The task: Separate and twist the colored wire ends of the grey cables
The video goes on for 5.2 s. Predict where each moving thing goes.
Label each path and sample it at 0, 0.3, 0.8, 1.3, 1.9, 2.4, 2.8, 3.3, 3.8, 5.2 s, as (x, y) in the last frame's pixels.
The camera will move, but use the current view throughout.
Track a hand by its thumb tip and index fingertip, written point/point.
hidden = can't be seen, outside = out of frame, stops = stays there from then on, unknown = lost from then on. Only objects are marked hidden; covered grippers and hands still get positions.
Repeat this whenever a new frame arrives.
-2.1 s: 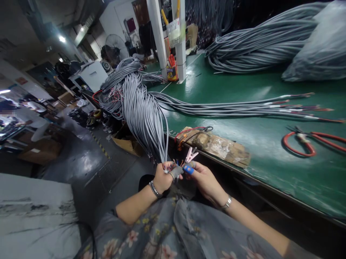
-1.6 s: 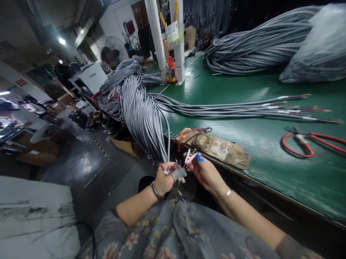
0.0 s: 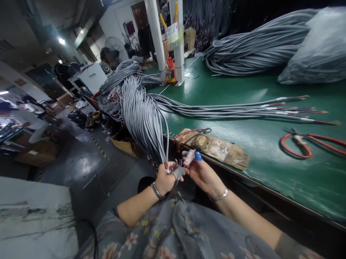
grey cables with colored wire ends: (169, 168) (167, 166) (168, 167) (167, 169) (161, 168) (156, 169) (153, 169) (153, 170) (152, 166) (174, 180)
left hand: (186, 167)/(182, 177) (179, 165)/(178, 173) (184, 164)/(181, 173) (182, 166)/(178, 175) (179, 175)/(179, 165) (171, 174)/(166, 153) (163, 170)/(160, 152) (157, 169)/(158, 158) (156, 168)/(163, 167) (180, 181)/(181, 182)
right hand: (195, 151)/(186, 155) (195, 151)/(187, 153) (197, 153)/(185, 157) (201, 153)/(188, 155) (195, 172)/(190, 174) (171, 180)/(169, 178) (169, 174)/(164, 169) (170, 170)/(158, 165) (178, 178)/(170, 169) (185, 178)/(183, 175)

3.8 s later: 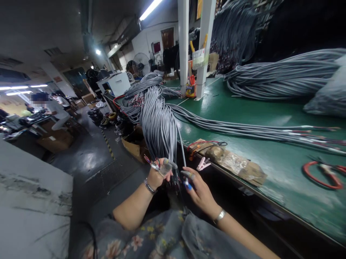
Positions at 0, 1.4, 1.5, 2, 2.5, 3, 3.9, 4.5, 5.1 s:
grey cables with colored wire ends: (164, 165) (183, 184) (186, 186) (209, 200) (186, 183) (182, 175) (183, 176) (180, 170) (184, 165)
left hand: (170, 166)/(175, 169) (189, 187)/(190, 188) (190, 189)/(191, 189) (203, 198)/(203, 194) (192, 187)/(188, 190) (200, 179)/(191, 185) (200, 182)/(186, 185) (198, 177)/(188, 182) (202, 177)/(193, 180)
right hand: (187, 183)/(180, 173) (196, 184)/(193, 181) (196, 181)/(195, 182) (209, 194)/(208, 193) (194, 181)/(194, 181) (197, 175)/(197, 180) (194, 175)/(195, 177) (214, 168)/(201, 175) (211, 159)/(197, 161)

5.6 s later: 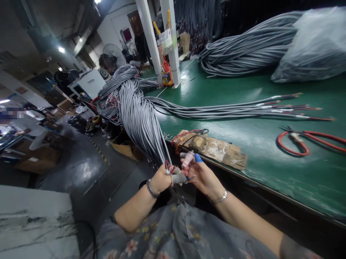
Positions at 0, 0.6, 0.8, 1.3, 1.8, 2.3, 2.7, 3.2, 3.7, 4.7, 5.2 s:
grey cables with colored wire ends: (170, 169) (171, 169) (170, 169) (169, 170) (170, 171) (169, 172) (168, 173) (170, 172) (173, 181) (171, 179) (169, 177)
left hand: (190, 176)/(181, 182) (188, 172)/(183, 180) (188, 172)/(183, 179) (189, 173)/(182, 180) (188, 170)/(184, 179) (188, 171)/(183, 181) (185, 170)/(182, 180) (185, 170)/(181, 180) (185, 181)/(177, 186) (184, 180)/(178, 186) (185, 178)/(178, 184)
right hand: (195, 154)/(183, 156) (192, 155)/(183, 159) (192, 155)/(184, 159) (197, 154)/(184, 156) (196, 153)/(184, 159) (196, 151)/(184, 155) (193, 155)/(184, 156) (194, 154)/(185, 156) (181, 175)/(184, 177) (179, 174)/(182, 176) (177, 171)/(180, 173)

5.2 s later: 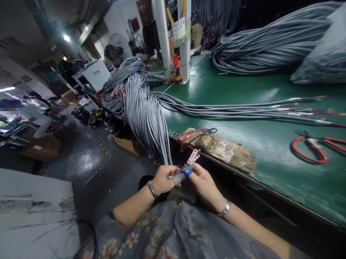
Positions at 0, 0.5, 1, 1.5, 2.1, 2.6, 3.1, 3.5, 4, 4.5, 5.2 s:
grey cables with colored wire ends: (172, 173) (169, 168) (168, 169) (172, 163) (173, 163) (172, 169) (173, 168) (172, 170) (172, 165) (172, 166) (173, 169)
left hand: (188, 175)/(181, 181) (185, 167)/(181, 174) (182, 171)/(179, 176) (190, 170)/(186, 175) (192, 169)/(186, 175) (190, 172)/(185, 180) (191, 169)/(185, 176) (188, 172)/(182, 180) (189, 169)/(186, 173) (189, 169)/(184, 175) (189, 166)/(184, 173)
right hand: (182, 168)/(184, 170) (185, 172)/(187, 175) (202, 163)/(191, 171) (203, 153)/(188, 161) (199, 151)/(186, 157) (198, 151)/(191, 158) (199, 152)/(188, 155) (202, 151)/(190, 155) (200, 151)/(186, 154) (203, 149)/(188, 155) (202, 154)/(194, 164)

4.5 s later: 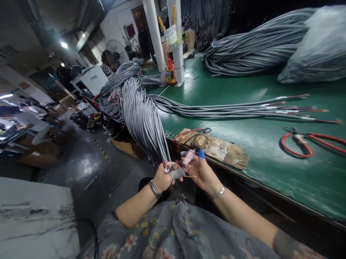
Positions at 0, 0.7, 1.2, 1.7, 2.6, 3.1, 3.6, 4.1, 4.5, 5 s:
right hand: (198, 149)/(184, 155) (196, 153)/(191, 163) (192, 162)/(184, 166) (181, 171)/(184, 172) (182, 167)/(183, 172) (181, 170)/(185, 174) (192, 152)/(185, 158) (196, 151)/(186, 154) stops

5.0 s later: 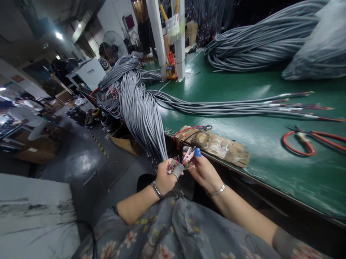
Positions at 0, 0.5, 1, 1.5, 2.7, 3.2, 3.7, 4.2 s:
left hand: (184, 164)/(180, 171) (184, 172)/(180, 176) (184, 175)/(180, 179) (189, 178)/(177, 181) (181, 166)/(176, 173) (184, 169)/(175, 175) (186, 172)/(178, 176) (180, 164)/(177, 170)
right hand: (194, 148)/(186, 151) (184, 165)/(184, 167) (183, 170)/(184, 169) (180, 168)/(182, 168) (182, 167)/(184, 170) (178, 165)/(180, 165) (179, 164)/(180, 166) (189, 163)/(188, 168)

